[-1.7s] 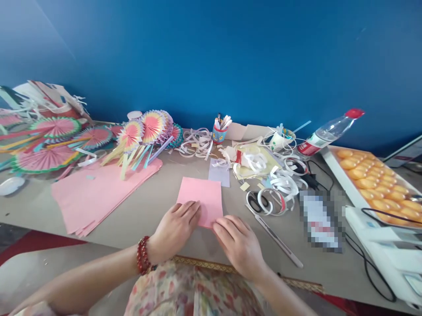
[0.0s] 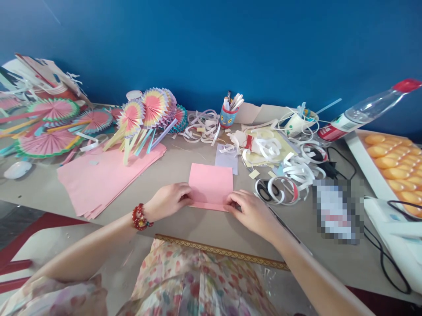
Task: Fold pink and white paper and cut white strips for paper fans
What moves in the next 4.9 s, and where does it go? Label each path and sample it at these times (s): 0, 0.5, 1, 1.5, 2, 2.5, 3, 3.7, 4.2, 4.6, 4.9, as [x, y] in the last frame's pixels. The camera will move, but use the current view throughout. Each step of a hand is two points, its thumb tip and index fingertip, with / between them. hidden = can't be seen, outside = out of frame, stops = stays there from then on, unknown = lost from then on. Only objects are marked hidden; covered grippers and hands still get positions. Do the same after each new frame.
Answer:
left hand: [194, 198]/[190, 202] [193, 200]/[189, 203] [193, 200]/[188, 204] [192, 199]/[186, 203] [193, 198]/[186, 203] [193, 199]/[187, 202] [192, 199]/[187, 202] [192, 199]/[189, 202] [193, 200]/[188, 203] [191, 200]/[195, 199] [190, 205]/[206, 206]

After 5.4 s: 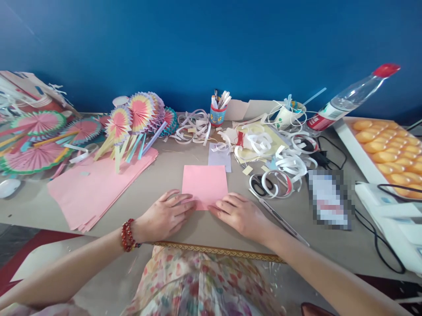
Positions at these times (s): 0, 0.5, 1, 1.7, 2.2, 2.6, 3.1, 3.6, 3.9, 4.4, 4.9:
pink paper sheet with yellow and lilac stripes: [205, 186] [205, 185] [205, 187] [205, 188] [206, 187] [205, 187] [204, 187] [206, 187] [205, 186] [195, 165] [208, 172]
left hand: [185, 220]/[197, 210] [200, 254]/[211, 210] [195, 260]/[206, 211] [189, 254]/[194, 209] [188, 248]/[191, 208] [188, 243]/[189, 205] [208, 248]/[211, 205] [199, 228]/[203, 198] [165, 202]/[172, 198] [190, 192]/[198, 186] [197, 193]/[206, 187]
right hand: [221, 213]/[210, 209] [220, 217]/[211, 210] [220, 219]/[212, 210] [230, 228]/[223, 206] [229, 231]/[226, 205] [228, 230]/[225, 205] [220, 231]/[217, 204] [218, 222]/[211, 208] [219, 207]/[213, 206] [214, 206]/[210, 188] [224, 195]/[216, 195]

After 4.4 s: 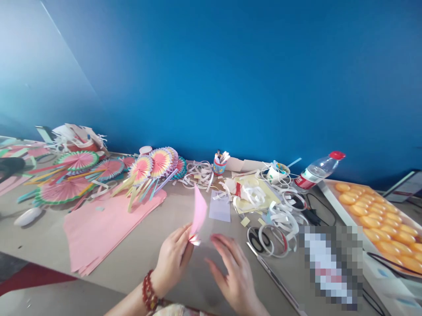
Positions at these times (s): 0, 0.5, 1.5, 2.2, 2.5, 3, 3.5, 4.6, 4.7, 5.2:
pink paper sheet with yellow and lilac stripes: [198, 213] [208, 220] stops
left hand: [192, 240]/[199, 234] [197, 241]/[205, 236] [192, 229]/[190, 235] stops
right hand: [212, 258]/[210, 239] [221, 247]/[215, 246] [224, 240]/[224, 244] [223, 239]/[224, 244] [223, 239]/[224, 243] [224, 240]/[225, 243] [226, 241]/[226, 244] stops

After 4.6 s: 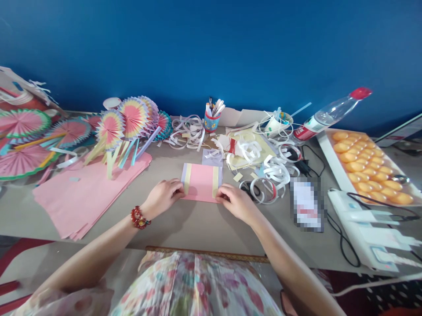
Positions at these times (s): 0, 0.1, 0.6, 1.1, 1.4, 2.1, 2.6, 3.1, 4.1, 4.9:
pink paper sheet with yellow and lilac stripes: [201, 182] [201, 182] [202, 182] [201, 182] [201, 181] [202, 180] [201, 181] [201, 182] [192, 176] [203, 186]
left hand: [184, 191]/[181, 196] [184, 191]/[181, 196] [184, 191]/[181, 196] [181, 195]/[191, 193] [182, 200]/[198, 198] [200, 242]/[208, 198] [195, 237]/[201, 196] [189, 230]/[194, 193] [197, 201]/[199, 197] [195, 200]/[200, 195]
right hand: [219, 198]/[220, 201] [219, 198]/[221, 201] [219, 198]/[221, 201] [221, 200]/[212, 199] [216, 204]/[207, 198] [214, 211]/[208, 198] [212, 228]/[211, 200] [211, 231]/[212, 200] [211, 207]/[202, 204] [220, 207]/[213, 203]

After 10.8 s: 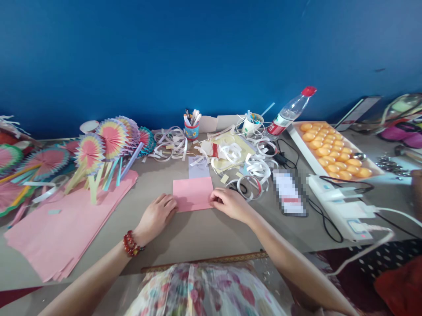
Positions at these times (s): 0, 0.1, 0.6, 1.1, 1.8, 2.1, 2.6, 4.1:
left hand: [177, 207]/[176, 210] [176, 206]/[176, 209] [177, 207]/[177, 209] [177, 206]/[177, 209] [176, 207]/[178, 207] [175, 211]/[189, 207] [176, 209]/[191, 205] [171, 215]/[184, 209]
right hand: [213, 202]/[212, 204] [214, 201]/[212, 203] [213, 200]/[211, 200] [212, 201]/[212, 202] [212, 202]/[212, 203] [214, 202]/[209, 204] [213, 202]/[211, 201] [219, 215]/[205, 205]

